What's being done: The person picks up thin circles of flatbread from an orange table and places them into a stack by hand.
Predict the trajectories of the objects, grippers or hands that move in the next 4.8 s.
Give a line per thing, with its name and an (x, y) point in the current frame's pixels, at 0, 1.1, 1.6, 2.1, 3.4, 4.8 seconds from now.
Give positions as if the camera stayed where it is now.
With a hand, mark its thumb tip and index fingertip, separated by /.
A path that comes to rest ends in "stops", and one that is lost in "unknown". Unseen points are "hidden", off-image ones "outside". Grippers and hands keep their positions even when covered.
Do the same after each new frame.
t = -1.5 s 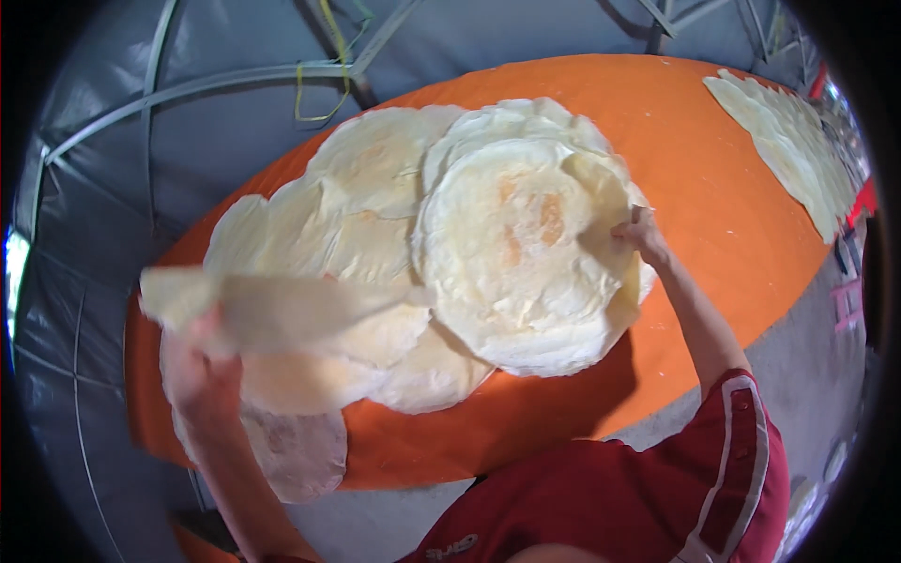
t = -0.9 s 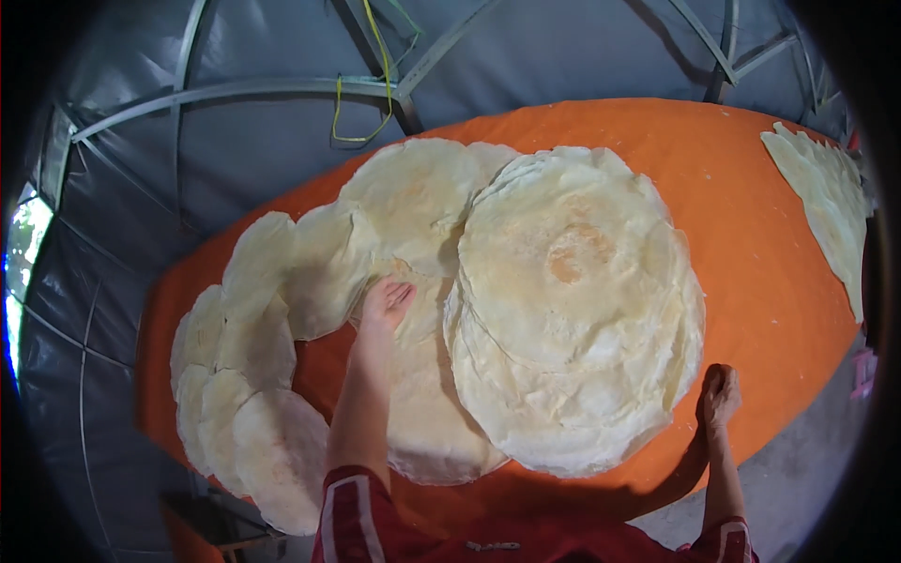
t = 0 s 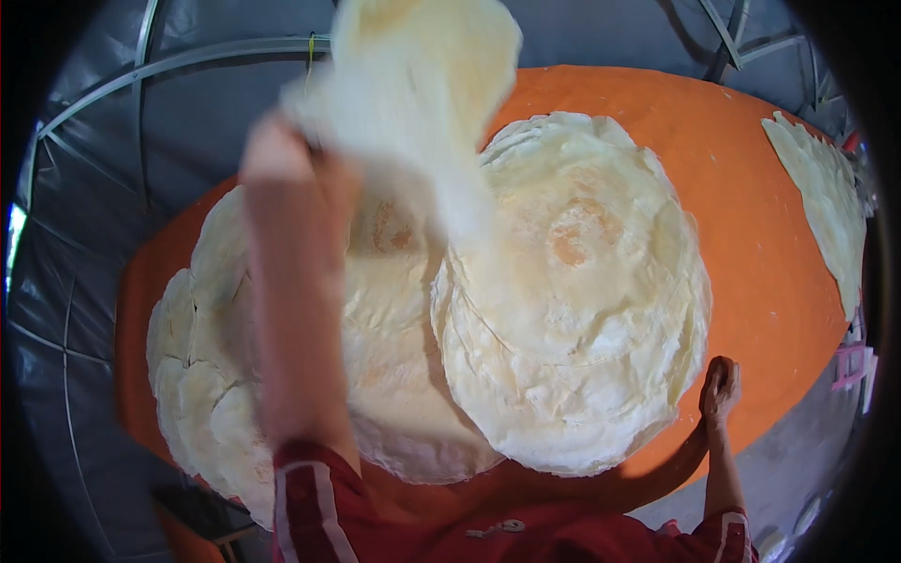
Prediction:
thin round flatbread: (415, 91) (514, 283) (514, 283) (514, 283) hidden hidden
thin round flatbread: (285, 257) (285, 257) (294, 247) (512, 196) (565, 284) hidden
thin round flatbread: (412, 391) (412, 391) (412, 391) (412, 391) (367, 327) (680, 255)
left hand: (318, 128)/(327, 114) (419, 326)/(421, 319) (310, 303)/(297, 290) (384, 272)/(388, 251) outside (635, 339)/(629, 343)
right hand: (721, 369)/(723, 361) (715, 376)/(730, 359) (707, 404)/(717, 386) (714, 404)/(720, 389) (698, 408)/(709, 390) (865, 269)/(861, 248)

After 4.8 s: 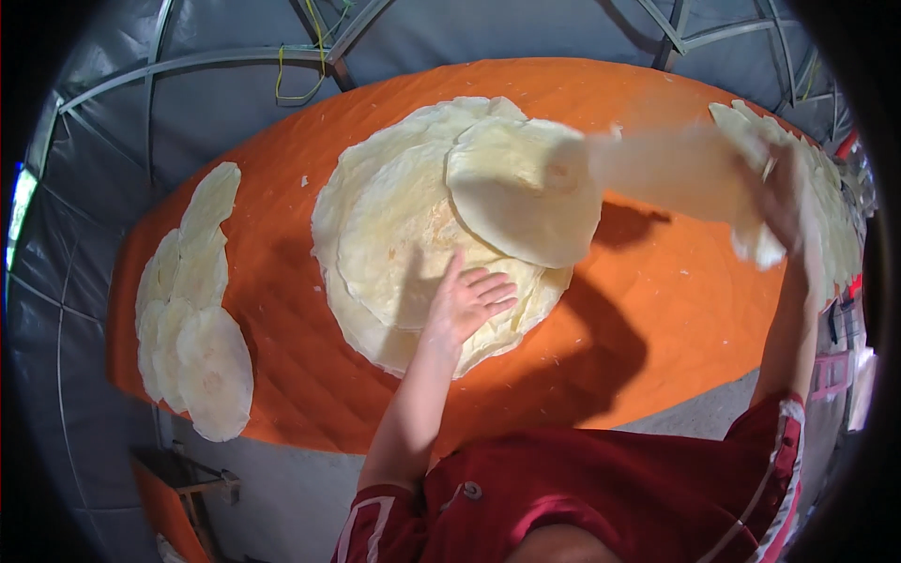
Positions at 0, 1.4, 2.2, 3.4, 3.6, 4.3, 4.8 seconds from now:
thin round flatbread: (214, 373) (214, 373) (218, 371) (391, 236) (360, 236) (417, 248) (425, 242)
stack of round flatbreads: (683, 172) (493, 247) (499, 258) (437, 238) (442, 223) (511, 249) (510, 250)
left hand: (463, 253)/(487, 272) (427, 301)/(423, 277) (255, 414)/(235, 408) (382, 319)/(375, 303) (379, 312)/(371, 293) (415, 322)/(414, 311) (426, 312)/(429, 294)
right hand: (741, 161)/(729, 139) (565, 347)/(551, 326) (615, 342)/(610, 323) (428, 329)/(426, 287) (420, 195)/(421, 194) (467, 327)/(458, 312) (446, 328)/(459, 307)

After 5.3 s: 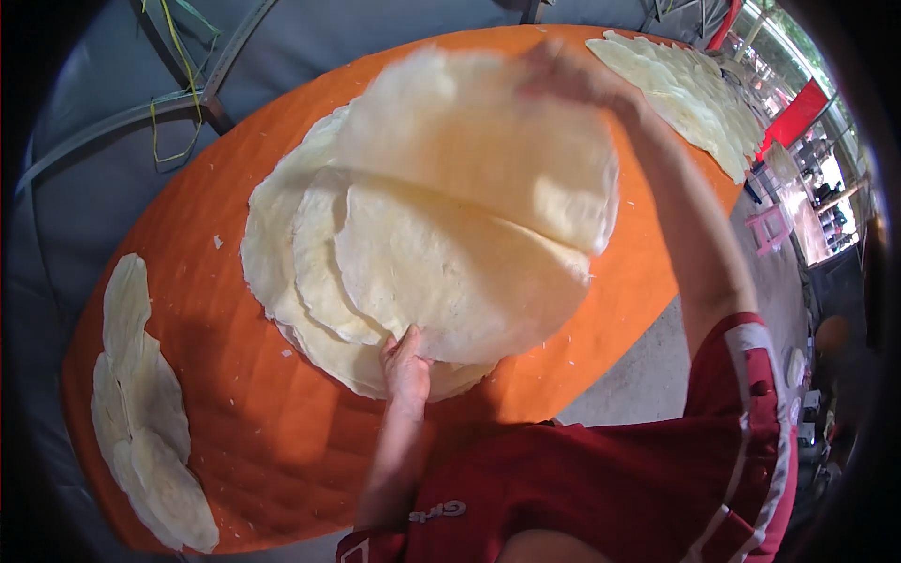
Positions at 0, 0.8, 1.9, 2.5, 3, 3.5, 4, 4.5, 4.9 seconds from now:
stack of round flatbreads: (479, 148) (508, 160) (460, 173) (459, 172) (457, 179) (539, 54) (426, 186) (407, 134) (404, 226)
left hand: (413, 326)/(409, 324) (434, 281)/(417, 257) (436, 244)/(429, 226) (429, 226)/(428, 223) (411, 240)/(408, 230) (377, 274)/(370, 265) (392, 298)/(387, 275) (339, 324)/(324, 321) (370, 345)/(354, 307)
right hand: (523, 92)/(511, 67) (553, 103)/(542, 96) (452, 259)/(448, 227) (444, 217)/(450, 222) (432, 248)/(439, 223) outside (444, 285)/(411, 252) (420, 180)/(415, 176) (391, 326)/(375, 293)

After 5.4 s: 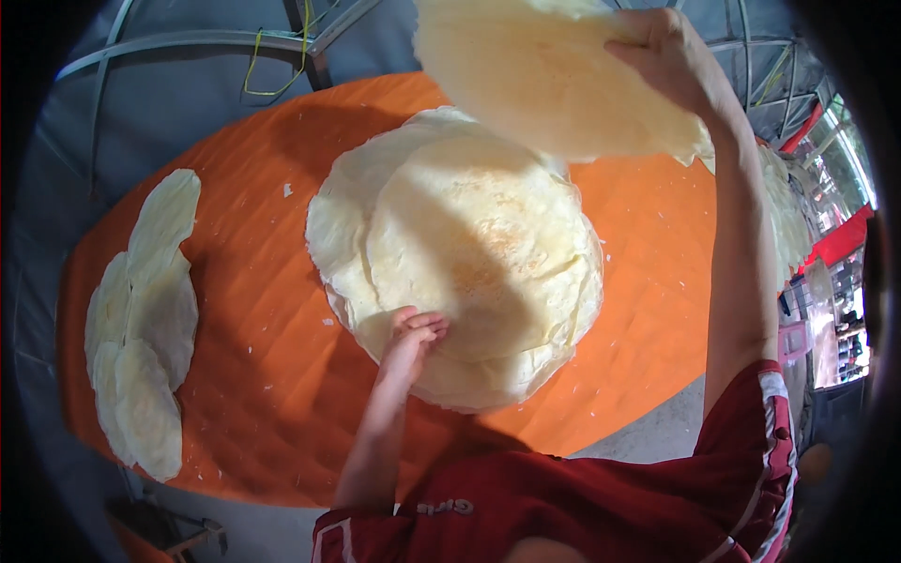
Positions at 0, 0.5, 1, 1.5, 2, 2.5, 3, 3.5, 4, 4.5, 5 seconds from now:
stack of round flatbreads: (556, 77) (469, 240) (404, 89) (382, 200) (388, 16) (373, 172) (386, 116) (473, 304) (571, 265) (672, 288) (677, 285)
left hand: (430, 335)/(415, 307) (408, 306)/(411, 288) (352, 291)/(350, 297) (350, 276)/(340, 254) (361, 290)/(343, 278) (304, 260)/(307, 252) (340, 250)/(348, 252) (354, 314)/(353, 307) (463, 304)/(433, 277) (609, 272)/(588, 267) (636, 311)/(625, 295)
right hand: (611, 52)/(596, 42) (457, 331)/(458, 300) (428, 127)/(410, 120) (385, 265)/(374, 244) (411, 4)/(413, 4) (408, 240)/(392, 224) (481, 102)/(484, 102) (566, 318)/(565, 291) (651, 287)/(652, 265) (723, 300)/(707, 300) (728, 273)/(712, 274)

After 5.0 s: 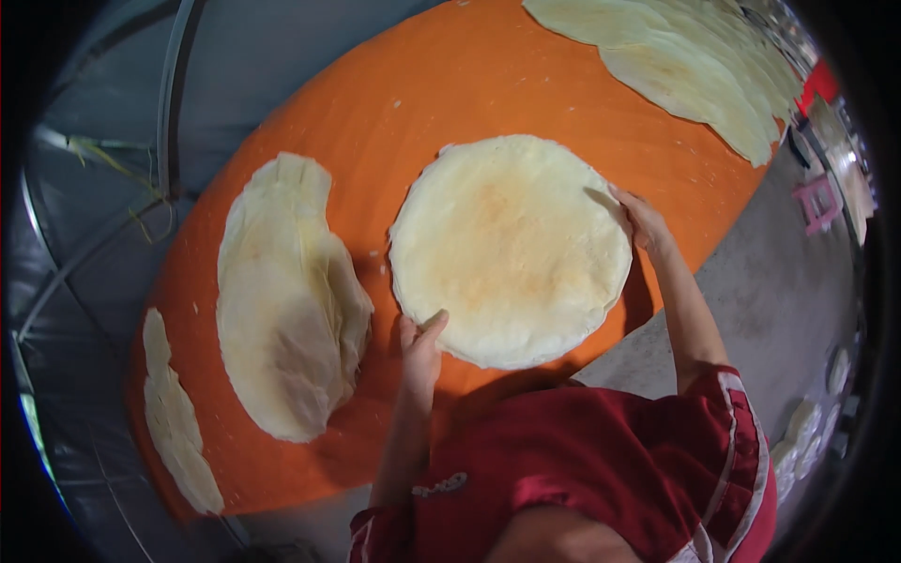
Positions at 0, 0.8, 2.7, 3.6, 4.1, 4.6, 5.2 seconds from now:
stack of round flatbreads: (510, 251) (474, 263) stops
bunch of thin round flatbreads: hidden hidden (159, 302) (186, 282) (223, 276) (252, 333) (234, 304)
left hand: (440, 314)/(431, 295) (420, 345)/(400, 338) (260, 397)/(260, 398) (263, 366)/(258, 361) (260, 381)/(256, 378) (271, 404)/(265, 387) (284, 403)/(272, 379)
right hand: (614, 192)/(599, 197) (625, 195)/(639, 165) (152, 276)/(144, 278) (215, 285)/(199, 280) (256, 292)/(247, 287) (297, 391)/(281, 364) (257, 304)/(261, 292)

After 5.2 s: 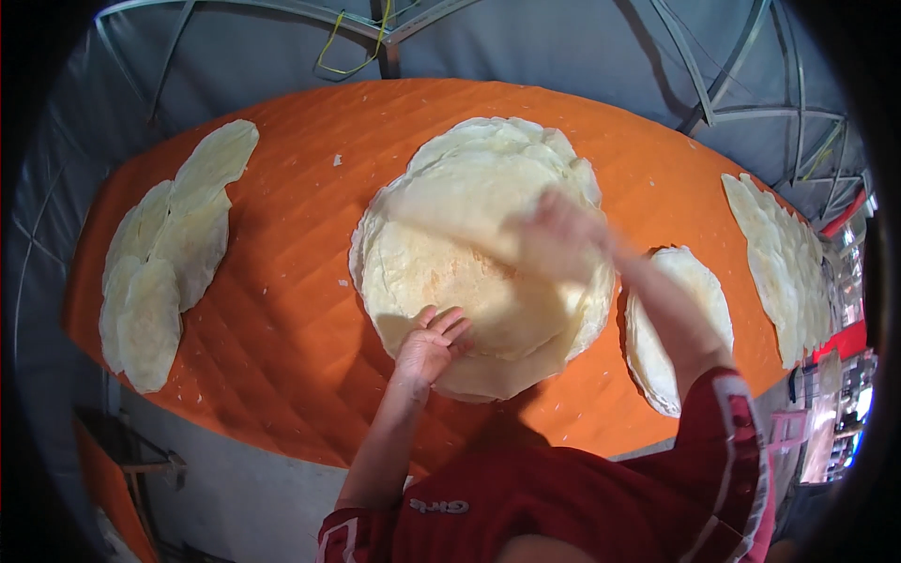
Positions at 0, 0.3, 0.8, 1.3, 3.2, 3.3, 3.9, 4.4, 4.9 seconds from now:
bunch of thin round flatbreads: (486, 204) (532, 70) (496, 239) (473, 267) (475, 288) (475, 289) (473, 287) (474, 194) (530, 86)
left hand: (443, 340)/(439, 305) (429, 338)/(417, 314) (422, 314)/(422, 297) (402, 334)/(406, 337) (417, 399)/(414, 381) (427, 409)/(425, 390) (447, 370)/(441, 347) (445, 394)/(442, 376) (446, 409)/(448, 395)
right hand: (528, 229)/(537, 223) (586, 145)/(558, 122) (487, 308)/(485, 284) (495, 330)/(473, 313) (502, 371)/(479, 342) (500, 370)/(477, 338) (477, 374)/(474, 338) (540, 260)/(512, 238) (618, 60)/(617, 63)

